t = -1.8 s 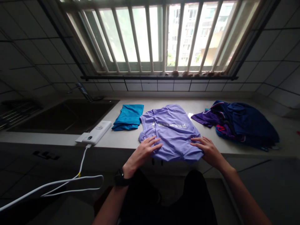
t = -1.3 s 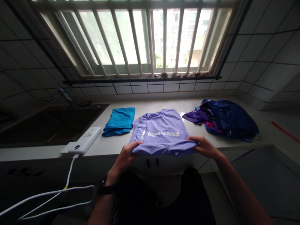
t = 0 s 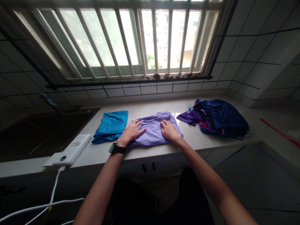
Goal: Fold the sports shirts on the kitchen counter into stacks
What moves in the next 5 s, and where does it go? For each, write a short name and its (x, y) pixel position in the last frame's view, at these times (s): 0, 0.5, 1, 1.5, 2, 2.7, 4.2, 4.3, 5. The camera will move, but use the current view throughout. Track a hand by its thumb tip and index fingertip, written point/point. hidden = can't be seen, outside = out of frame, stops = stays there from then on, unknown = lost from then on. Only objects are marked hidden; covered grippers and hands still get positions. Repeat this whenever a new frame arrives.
lavender T-shirt: (154, 130) (153, 130) (155, 137) (154, 138) (153, 130) (152, 128) (112, 122) (112, 123) (111, 126)
left hand: (143, 128)/(142, 122) (142, 136)/(141, 135) (146, 151)/(148, 142) (135, 155)/(148, 150) (140, 120)/(139, 115) (142, 124)/(139, 123) (118, 127)/(114, 123) (119, 127)/(119, 125) (145, 128)/(147, 126)
right hand: (162, 128)/(160, 123) (157, 134)/(154, 128) (172, 143)/(163, 139) (164, 154)/(156, 153) (165, 121)/(165, 119) (164, 128)/(166, 121) (117, 129)/(118, 127) unknown

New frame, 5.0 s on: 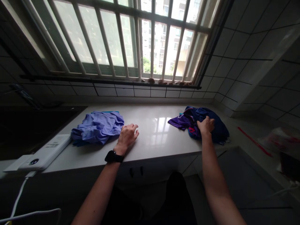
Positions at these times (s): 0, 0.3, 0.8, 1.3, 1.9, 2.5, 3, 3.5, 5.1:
blue polo shirt with striped trim: (211, 120) (207, 118) (183, 112) (153, 128) (153, 132) (157, 145) (158, 146) (158, 146) (139, 142)
left hand: (136, 131)/(138, 129) (135, 131)/(138, 129) (140, 134)/(142, 129) (142, 133)/(139, 125) (130, 127)/(129, 122) (139, 130)/(137, 124) (135, 126)/(131, 123) (142, 131)/(135, 119) unknown
right hand: (199, 121)/(203, 117) (203, 114)/(203, 113) (182, 90)/(185, 92) (162, 116)/(160, 114) (159, 137)/(158, 137) (147, 127)/(145, 126) (148, 129)/(151, 132) (146, 133)/(147, 130) (150, 124)/(140, 123)

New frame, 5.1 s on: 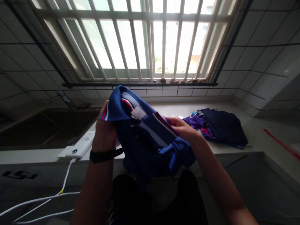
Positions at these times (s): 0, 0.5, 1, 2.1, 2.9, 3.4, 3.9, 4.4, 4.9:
blue polo shirt with striped trim: (151, 142) (161, 142) (173, 147) (154, 140) (155, 145) (156, 144) (156, 139) (156, 146) (156, 144)
right hand: (160, 126)/(152, 124) (184, 92)/(181, 98) (171, 80)/(167, 86) (175, 99)/(176, 98) (168, 119)/(173, 120) (171, 122)/(168, 119) (185, 119)/(182, 119) (181, 120)/(176, 114) (167, 121)/(163, 115)

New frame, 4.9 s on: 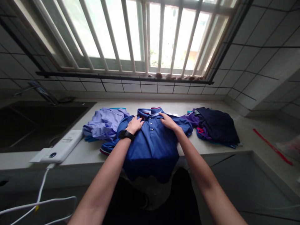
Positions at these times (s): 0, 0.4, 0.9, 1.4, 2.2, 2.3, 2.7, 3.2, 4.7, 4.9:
blue polo shirt with striped trim: (151, 144) (151, 143) (152, 143) (153, 144) (148, 145) (148, 146) (148, 146) (148, 144) (145, 141) (146, 143)
left hand: (143, 122)/(143, 120) (153, 130)/(149, 124) (152, 130)/(148, 124) (152, 131)/(148, 124) (110, 139)/(110, 142) (101, 128)/(102, 130) (115, 142)/(108, 145) (123, 142)/(111, 138) (149, 127)/(150, 123) (149, 127)/(151, 123)
right hand: (163, 120)/(159, 114) (181, 132)/(183, 134) (198, 116)/(203, 117) (157, 127)/(157, 122) (159, 124)/(158, 119) (159, 124)/(158, 119) (159, 124)/(158, 119) (159, 124)/(158, 119) (195, 134)/(195, 125) (194, 135)/(193, 134)

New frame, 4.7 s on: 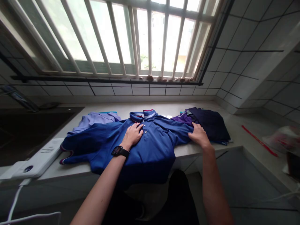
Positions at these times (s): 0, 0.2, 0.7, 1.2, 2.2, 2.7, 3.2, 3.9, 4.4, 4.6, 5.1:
left hand: (142, 130)/(143, 125) (142, 130)/(144, 125) (142, 130)/(144, 125) (142, 130)/(143, 125) (144, 132)/(145, 126) (145, 132)/(145, 126) (145, 132)/(146, 126) (145, 132)/(145, 127) (91, 144)/(84, 131) (99, 144)/(95, 133) (96, 152)/(97, 147)
right hand: (189, 133)/(188, 125) (187, 135)/(187, 133) (194, 119)/(193, 119) (148, 129)/(146, 124) (189, 134)/(199, 130) (174, 119)/(177, 113) (164, 132)/(165, 127) (154, 127)/(152, 122) stops

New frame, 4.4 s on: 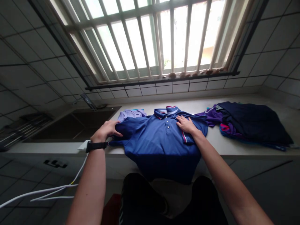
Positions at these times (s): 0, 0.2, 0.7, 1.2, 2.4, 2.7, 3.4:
left hand: (124, 132)/(120, 122) (130, 132)/(127, 124) (127, 137)/(128, 135) unknown

